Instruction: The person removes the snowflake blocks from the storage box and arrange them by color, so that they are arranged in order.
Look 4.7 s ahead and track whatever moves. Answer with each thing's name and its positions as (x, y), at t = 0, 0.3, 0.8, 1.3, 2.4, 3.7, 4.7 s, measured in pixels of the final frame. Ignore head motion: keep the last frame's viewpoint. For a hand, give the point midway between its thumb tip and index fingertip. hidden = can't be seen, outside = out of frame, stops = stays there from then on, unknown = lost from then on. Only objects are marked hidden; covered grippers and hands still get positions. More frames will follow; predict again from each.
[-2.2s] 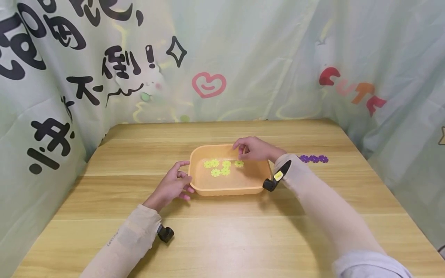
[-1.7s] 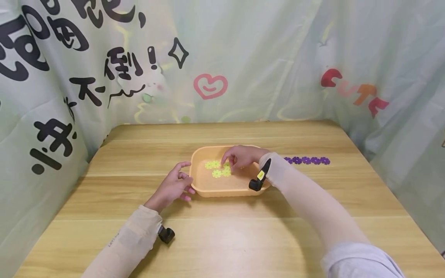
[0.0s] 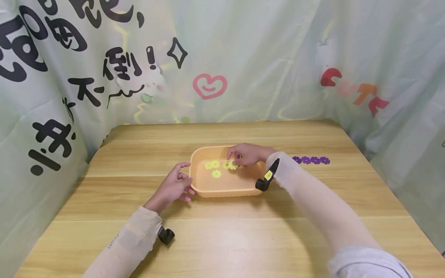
yellow snowflake block: (232, 164) (238, 160) (250, 154) (264, 148) (278, 162) (281, 171) (279, 171)
left hand: (194, 172) (194, 172) (192, 179) (178, 189) (193, 172) stops
right hand: (235, 163) (239, 159) (252, 152) (266, 147) (280, 163) (283, 173) (274, 157)

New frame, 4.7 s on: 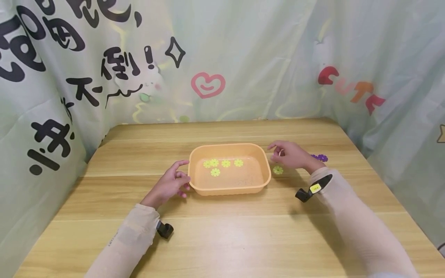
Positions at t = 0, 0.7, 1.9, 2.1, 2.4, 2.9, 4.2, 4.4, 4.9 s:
yellow snowflake block: (238, 163) (238, 163) (236, 165) (238, 162) (240, 159) (246, 156) (282, 158) (285, 160) (290, 164)
right hand: (272, 155) (243, 156) (241, 167) (239, 166) (241, 163) (248, 158) (285, 160) (288, 162) (293, 166)

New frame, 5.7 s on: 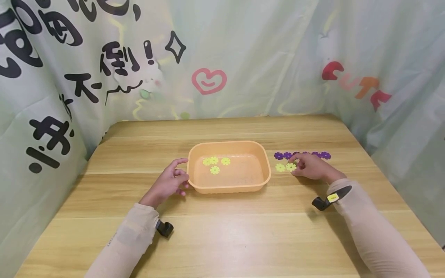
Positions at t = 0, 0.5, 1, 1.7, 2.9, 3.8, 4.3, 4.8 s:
yellow snowflake block: (225, 161) (225, 161) (225, 161) (225, 161) (225, 161) (226, 165) (231, 159) (245, 151)
right hand: (295, 169) (295, 168) (288, 157) (256, 150) (228, 163) (233, 166) (234, 161) (247, 152)

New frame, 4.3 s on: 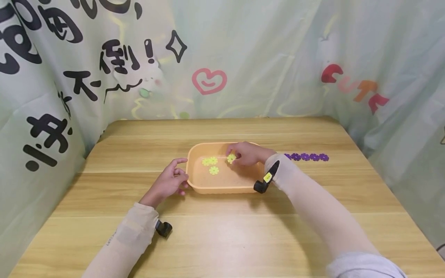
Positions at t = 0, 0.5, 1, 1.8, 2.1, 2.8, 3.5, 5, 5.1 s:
yellow snowflake block: (232, 158) (245, 150) (261, 146) (288, 157) (296, 162) (300, 167) (300, 168) hidden hidden
right hand: (234, 160) (246, 152) (264, 148) (292, 158) (299, 163) (303, 169) (303, 170) (256, 154) (250, 155)

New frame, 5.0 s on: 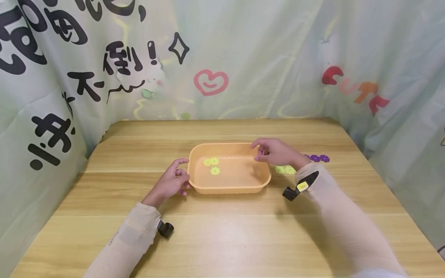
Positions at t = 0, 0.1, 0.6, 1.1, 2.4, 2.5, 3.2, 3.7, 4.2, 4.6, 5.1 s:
yellow snowflake block: (215, 171) (215, 171) (215, 171) (215, 171) (216, 169) (217, 168) (232, 156) (244, 152) (260, 149) (275, 148) (288, 153)
right hand: (257, 155) (251, 155) (232, 161) (223, 168) (223, 169) (223, 168) (233, 157) (246, 153) (262, 150) (278, 151) (292, 155)

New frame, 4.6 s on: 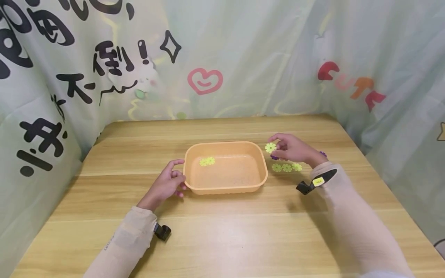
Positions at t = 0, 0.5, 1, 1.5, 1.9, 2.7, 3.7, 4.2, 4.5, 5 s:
yellow snowflake block: (270, 148) (284, 152) (293, 155) (303, 161) (307, 164) (307, 166) stops
right hand: (273, 150) (288, 153) (296, 155) (307, 163) (310, 166) (310, 169) (303, 161) (279, 154) (266, 147) (245, 151)

